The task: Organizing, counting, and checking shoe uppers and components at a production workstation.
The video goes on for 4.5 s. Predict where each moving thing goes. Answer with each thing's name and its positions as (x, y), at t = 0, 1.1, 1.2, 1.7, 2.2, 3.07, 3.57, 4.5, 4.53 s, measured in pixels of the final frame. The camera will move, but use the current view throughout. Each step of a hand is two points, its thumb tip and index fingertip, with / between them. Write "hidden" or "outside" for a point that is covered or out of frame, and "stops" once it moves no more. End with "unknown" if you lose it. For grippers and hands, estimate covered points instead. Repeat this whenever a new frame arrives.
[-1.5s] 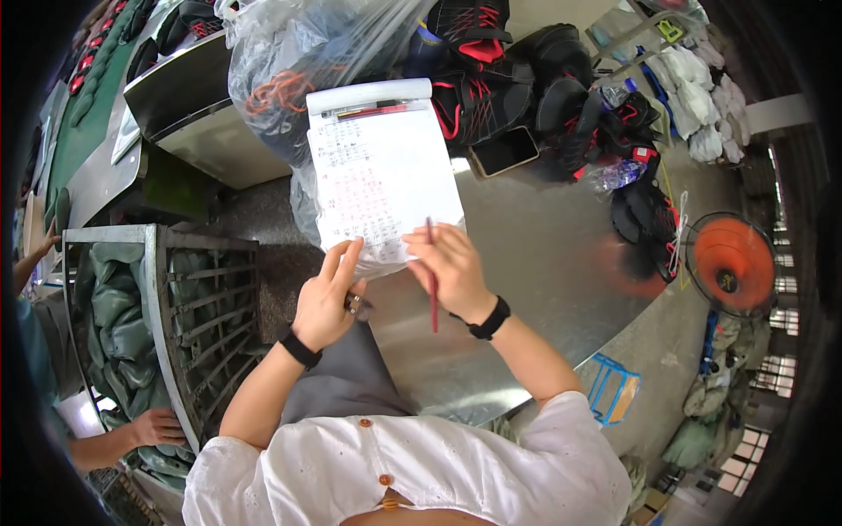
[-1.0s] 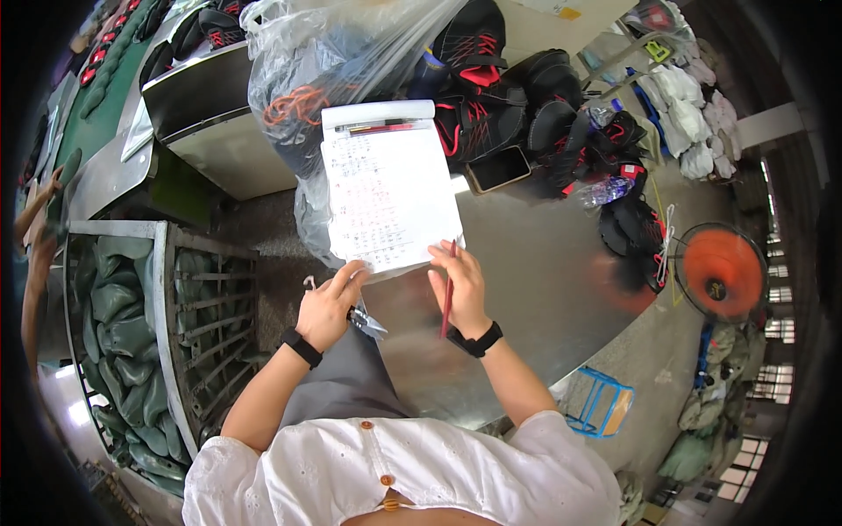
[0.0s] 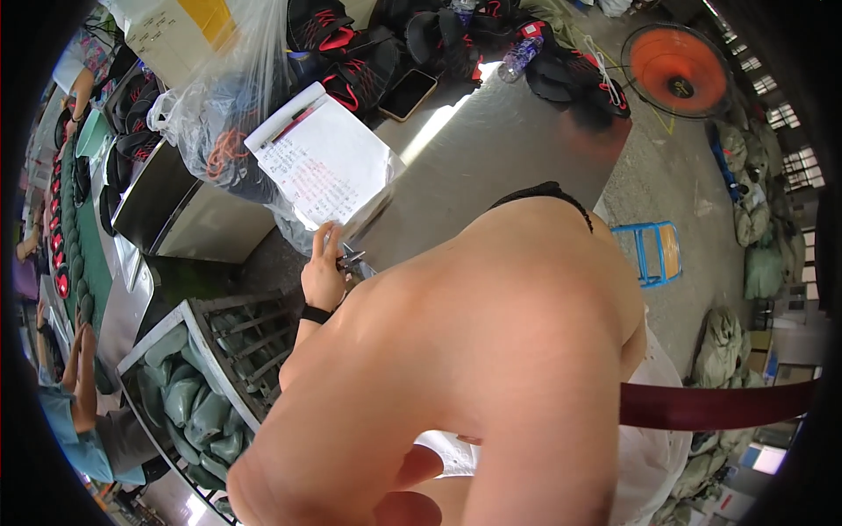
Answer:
red pen: (684, 408) (338, 123) (334, 120) (324, 120) (318, 119) (334, 114) stops
black thread snips: (350, 260) (361, 212) (366, 215) (366, 220) (354, 188) (347, 187) stops
bunch of pink strings: hidden (292, 253) (297, 245) (294, 237) (286, 224) (282, 216) stops
left hand: (338, 271)/(339, 231) (337, 216)/(341, 187) (339, 213)/(345, 183) (338, 216)/(344, 192) (323, 189)/(332, 176) (324, 182)/(314, 162) stops
right hand: (602, 481)/(526, 480) (321, 102)/(321, 99) (314, 130)/(313, 125) (312, 126)/(302, 123) (308, 122)/(307, 116) (306, 134)/(309, 131) (310, 138)/(315, 134) stops

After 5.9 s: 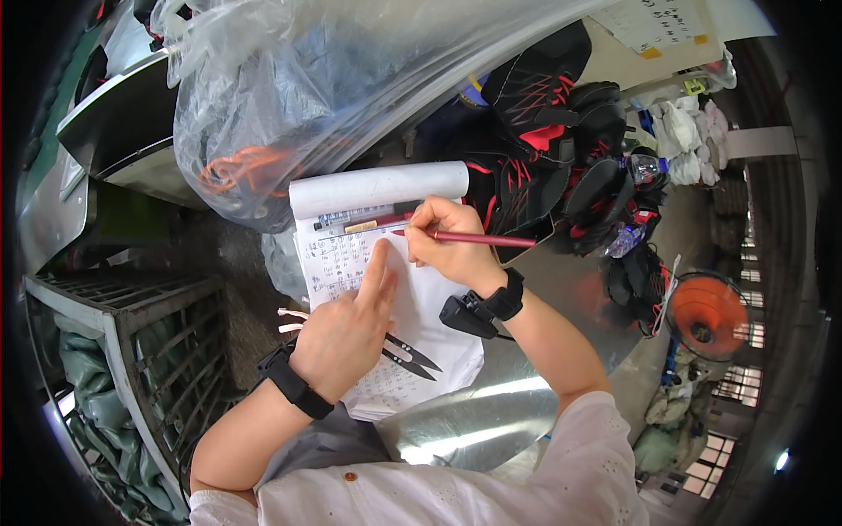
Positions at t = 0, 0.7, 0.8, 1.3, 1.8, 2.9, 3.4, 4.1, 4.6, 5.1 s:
red pen: (464, 238) (458, 244) (457, 245) (454, 247) (456, 247) (389, 223) (362, 202) (390, 200) stops
black thread snips: (408, 356) (410, 352) (410, 353) (408, 353) (408, 353) (351, 327) (277, 325) (372, 207) hidden hidden
bunch of pink strings: (292, 320) (291, 318) (291, 319) (290, 319) (290, 319) hidden (281, 394) (370, 467) (429, 501) outside
left hand: (386, 325)/(383, 278) (386, 319)/(386, 277) (387, 320)/(386, 278) (384, 321)/(384, 280) (386, 322)/(385, 279) (320, 327)/(326, 293) (284, 342)/(275, 328) (351, 219)/(346, 196) (470, 494)/(465, 471) outside/(451, 522)

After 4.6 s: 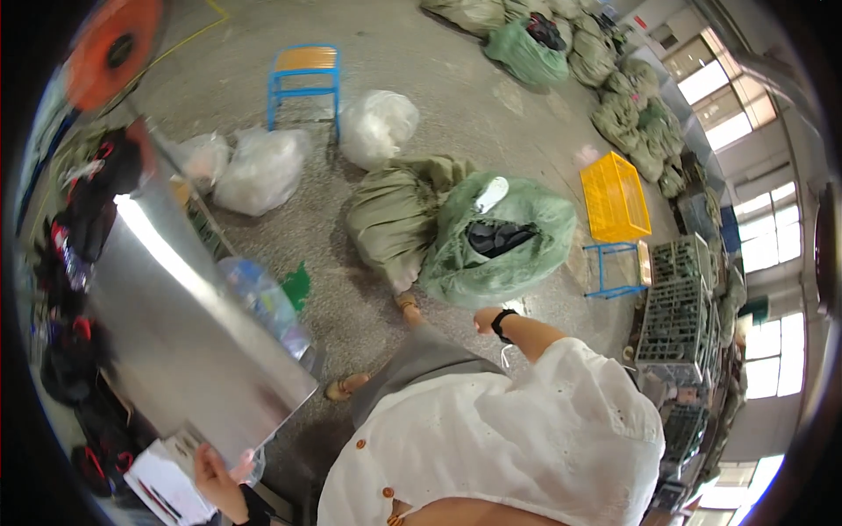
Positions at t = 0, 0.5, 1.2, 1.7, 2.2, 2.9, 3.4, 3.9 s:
bunch of pink strings: (243, 466) (398, 309) (426, 323) (403, 360) (380, 395) (378, 337) (460, 267) (548, 187)
stack of black and red shoe uppers: hidden hidden hidden hidden hidden hidden (537, 216) (641, 174)
stack of black and red shoe uppers: hidden hidden hidden hidden hidden hidden (557, 190) (683, 144)
green woven sack: (500, 239) (521, 214) (515, 218) (501, 229) (508, 219) (509, 234) stops
left hand: (212, 452)/(205, 448) (390, 303)/(381, 294) (432, 325)/(422, 324) (391, 301)/(380, 299) (373, 371)/(367, 371) (378, 341)/(371, 340) (439, 266)/(435, 256) (550, 193)/(540, 137)
right hand: (479, 330)/(477, 326) (493, 264)/(492, 255) (495, 236)/(492, 232) (517, 229)/(517, 232) (511, 231)/(506, 233) (475, 229)/(473, 231) (554, 195)/(551, 197) (712, 137)/(700, 136)

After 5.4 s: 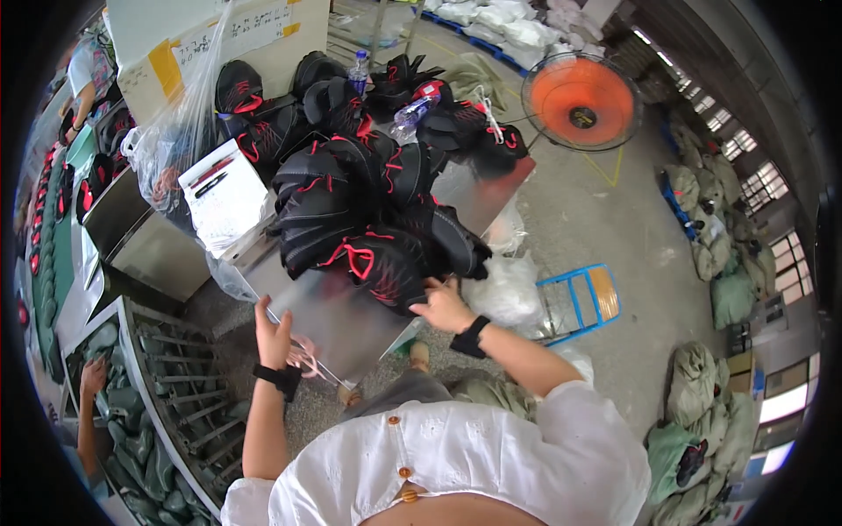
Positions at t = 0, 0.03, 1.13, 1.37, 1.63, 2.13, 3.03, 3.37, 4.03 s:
bunch of pink strings: (307, 358) (299, 354) (380, 224) (297, 223) (346, 366) hidden hidden (342, 191) (327, 202)
stack of black and red shoe uppers: (329, 217) (328, 217) (378, 156) (363, 191) (350, 250) (380, 211) (362, 248) (356, 259) (352, 261)
stack of black and red shoe uppers: (428, 224) (428, 222) (444, 164) (467, 178) (439, 220) (474, 185) (448, 207) (452, 213) (449, 205)
left hand: (286, 317)/(266, 298) (278, 311)/(258, 292) (375, 203)/(356, 179) (353, 251)/(357, 227) (361, 338)/(355, 315) (439, 195)/(437, 195) (392, 176)/(400, 173) (387, 207)/(380, 209) (381, 203)/(380, 198)
right hand: (410, 310)/(411, 300) (419, 305)/(420, 295) (459, 192)/(461, 162) (495, 206)/(478, 209) (476, 263)/(460, 269) (411, 241)/(392, 222) (421, 187)/(416, 184) (427, 189)/(421, 189) (435, 191)/(437, 189)

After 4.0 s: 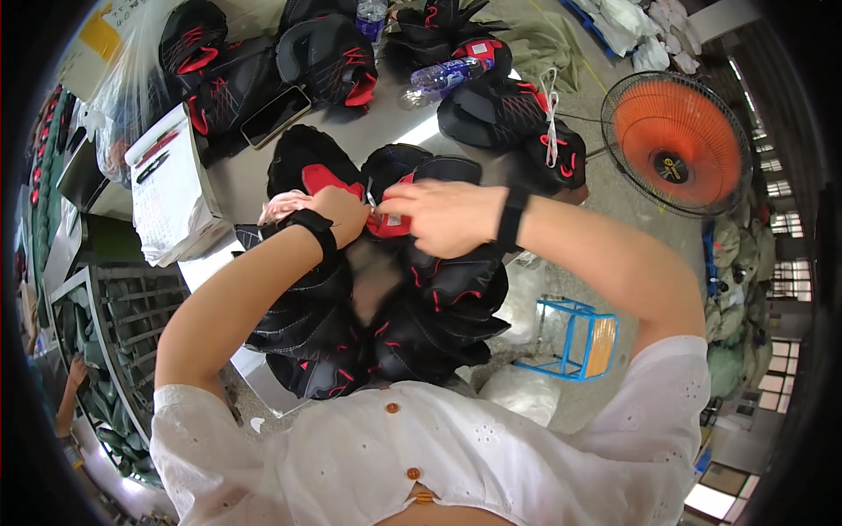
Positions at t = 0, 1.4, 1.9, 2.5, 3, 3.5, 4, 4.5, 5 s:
bunch of pink strings: (283, 206) (254, 253) (263, 250) (230, 232) (222, 222) (214, 212) (206, 201) (393, 194) hidden
stack of black and red shoe uppers: (303, 289) (300, 310) (299, 305) (296, 292) (283, 293) (282, 283) (281, 277) (252, 250) (252, 250)
stack of black and red shoe uppers: (441, 270) (444, 282) (437, 273) (437, 273) (437, 273) (432, 223) (425, 202) (444, 206) (429, 201)
white tie string: (372, 203) (349, 208) (356, 185) (330, 178) (364, 134) (392, 102) (401, 90) (461, 67) (572, 149)
left hand: (357, 222)/(360, 209) (339, 253)/(349, 239) (375, 251)/(358, 244) (320, 182)/(322, 181) (299, 173)/(295, 176) (279, 162)/(272, 163) (282, 141)/(267, 121) (404, 153)/(408, 116) (394, 148)/(393, 118)
right hand: (424, 247)/(434, 235) (377, 238)/(383, 238) (339, 162)/(364, 175) (335, 149)/(336, 136) (305, 170)/(304, 158) (410, 114)/(409, 109) (386, 114)/(390, 121) (436, 80)/(435, 90) (632, 124)/(611, 119)

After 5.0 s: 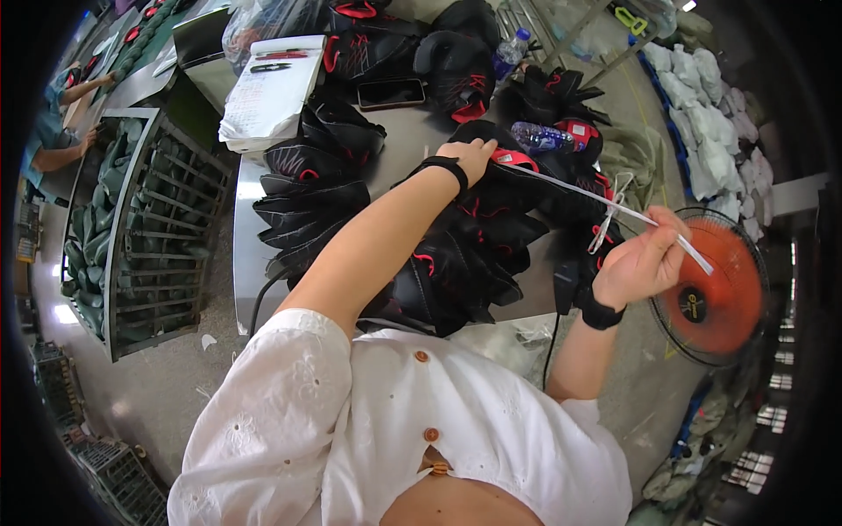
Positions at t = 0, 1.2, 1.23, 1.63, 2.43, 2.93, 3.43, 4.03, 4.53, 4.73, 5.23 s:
bunch of pink strings: hidden hidden hidden hidden (255, 281) (178, 151) (146, 35) (212, 32) outside (220, 28) (403, 108)
stack of black and red shoe uppers: (313, 191) (334, 197) (332, 198) (313, 207) (353, 247) (266, 144) outside (254, 8) outside outside hidden
stack of black and red shoe uppers: (480, 230) (500, 220) stops
white tie string: (618, 208) (374, 315) (377, 311) (360, 340) (365, 329) (365, 329) (365, 329) (365, 329) (365, 329) (365, 329) (411, 324)
left hand: (478, 169)/(489, 146) (270, 256)/(267, 248) (268, 256)/(265, 250) (231, 257)/(242, 248) (288, 259)/(301, 253) (125, 217)/(144, 136) (154, 2)/outside (229, 8)/outside (247, 1)/outside outside (426, 72)/(423, 75)
right hand: (672, 224)/(658, 215) (394, 317)/(394, 310) (400, 323)/(399, 314) (392, 321)/(386, 302) (343, 207)/(383, 188) (226, 161)/(266, 128) unknown

